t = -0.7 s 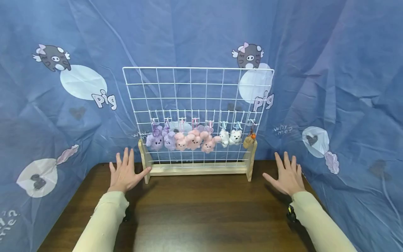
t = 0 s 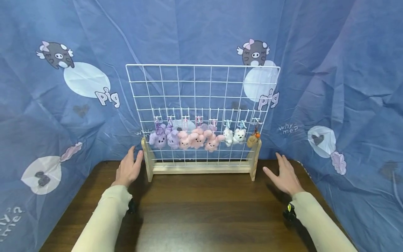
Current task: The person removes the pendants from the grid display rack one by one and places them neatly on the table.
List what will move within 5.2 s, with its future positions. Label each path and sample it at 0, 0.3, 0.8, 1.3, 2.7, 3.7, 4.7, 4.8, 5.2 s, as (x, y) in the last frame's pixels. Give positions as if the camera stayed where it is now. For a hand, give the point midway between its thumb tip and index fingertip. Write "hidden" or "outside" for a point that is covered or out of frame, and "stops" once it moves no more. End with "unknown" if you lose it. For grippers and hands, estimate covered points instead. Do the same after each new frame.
brown capybara plush pendant: (253, 141) (253, 141) (253, 141) (252, 142) (254, 144) (255, 146) (245, 183) (245, 186) (244, 195)
left hand: (139, 147) (138, 139) (145, 134) stops
right hand: (266, 158) (260, 151) (258, 135) (252, 131) (250, 133) (252, 133) (239, 169) (238, 171) (236, 181)

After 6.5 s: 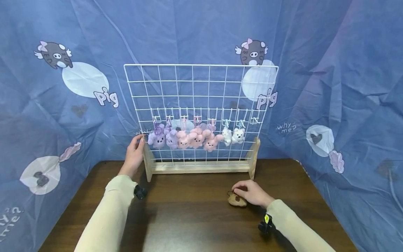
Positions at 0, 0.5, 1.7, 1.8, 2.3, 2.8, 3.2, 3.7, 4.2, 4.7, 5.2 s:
white bear plush pendant: (238, 136) (238, 136) (238, 136) (238, 136) (238, 136) (235, 135) (235, 137) (236, 140) (237, 143) (239, 148) (240, 150)
right hand: (229, 187) (230, 183) (242, 145) (241, 142) (239, 138) (236, 135) (235, 134) (235, 132) (235, 134) stops

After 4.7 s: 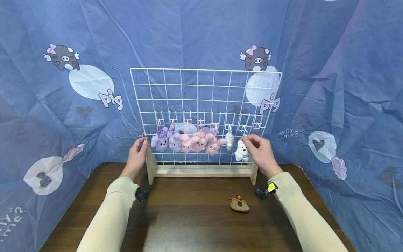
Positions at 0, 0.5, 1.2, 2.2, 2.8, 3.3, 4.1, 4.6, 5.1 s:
white bear plush pendant: (242, 152) (243, 154) (231, 166) (220, 182) (219, 194) (218, 198) (215, 201) stops
right hand: (238, 139) (239, 140) (227, 152) (218, 170) (216, 182) (214, 185) (212, 188) (214, 186) (217, 177)

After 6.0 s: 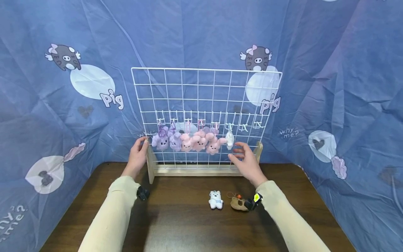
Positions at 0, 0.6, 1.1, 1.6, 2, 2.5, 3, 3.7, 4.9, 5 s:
white bear plush pendant: (230, 140) (230, 140) (229, 137) (228, 139) (227, 142) (228, 144) (227, 148) (228, 153) (205, 178) (204, 180)
right hand: (228, 147) (229, 139) (226, 136) (225, 136) (226, 135) (225, 137) (225, 137) (224, 139) (203, 164) (202, 166)

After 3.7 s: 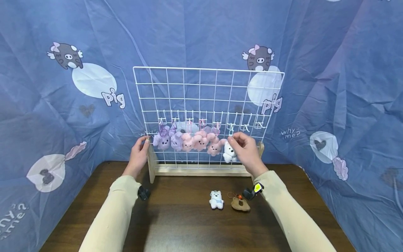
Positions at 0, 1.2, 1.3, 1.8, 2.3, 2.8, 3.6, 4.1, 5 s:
white bear plush pendant: (229, 153) (206, 177) (204, 180) (199, 188) (198, 196) stops
right hand: (225, 139) (204, 164) (203, 166) (198, 175) (196, 183) (195, 184) (196, 185) (203, 173) (219, 147)

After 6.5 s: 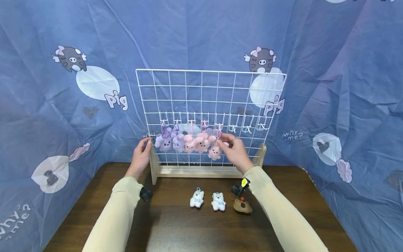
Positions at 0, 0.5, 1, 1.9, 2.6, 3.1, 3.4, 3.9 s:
pink bunny plush pendant: (215, 150) (216, 153) (216, 157) (215, 158) (210, 164) (200, 173) (194, 178) (190, 183)
right hand: (216, 138) (215, 140) (215, 141) (216, 141) (210, 144) (199, 153) (194, 157) (191, 164)

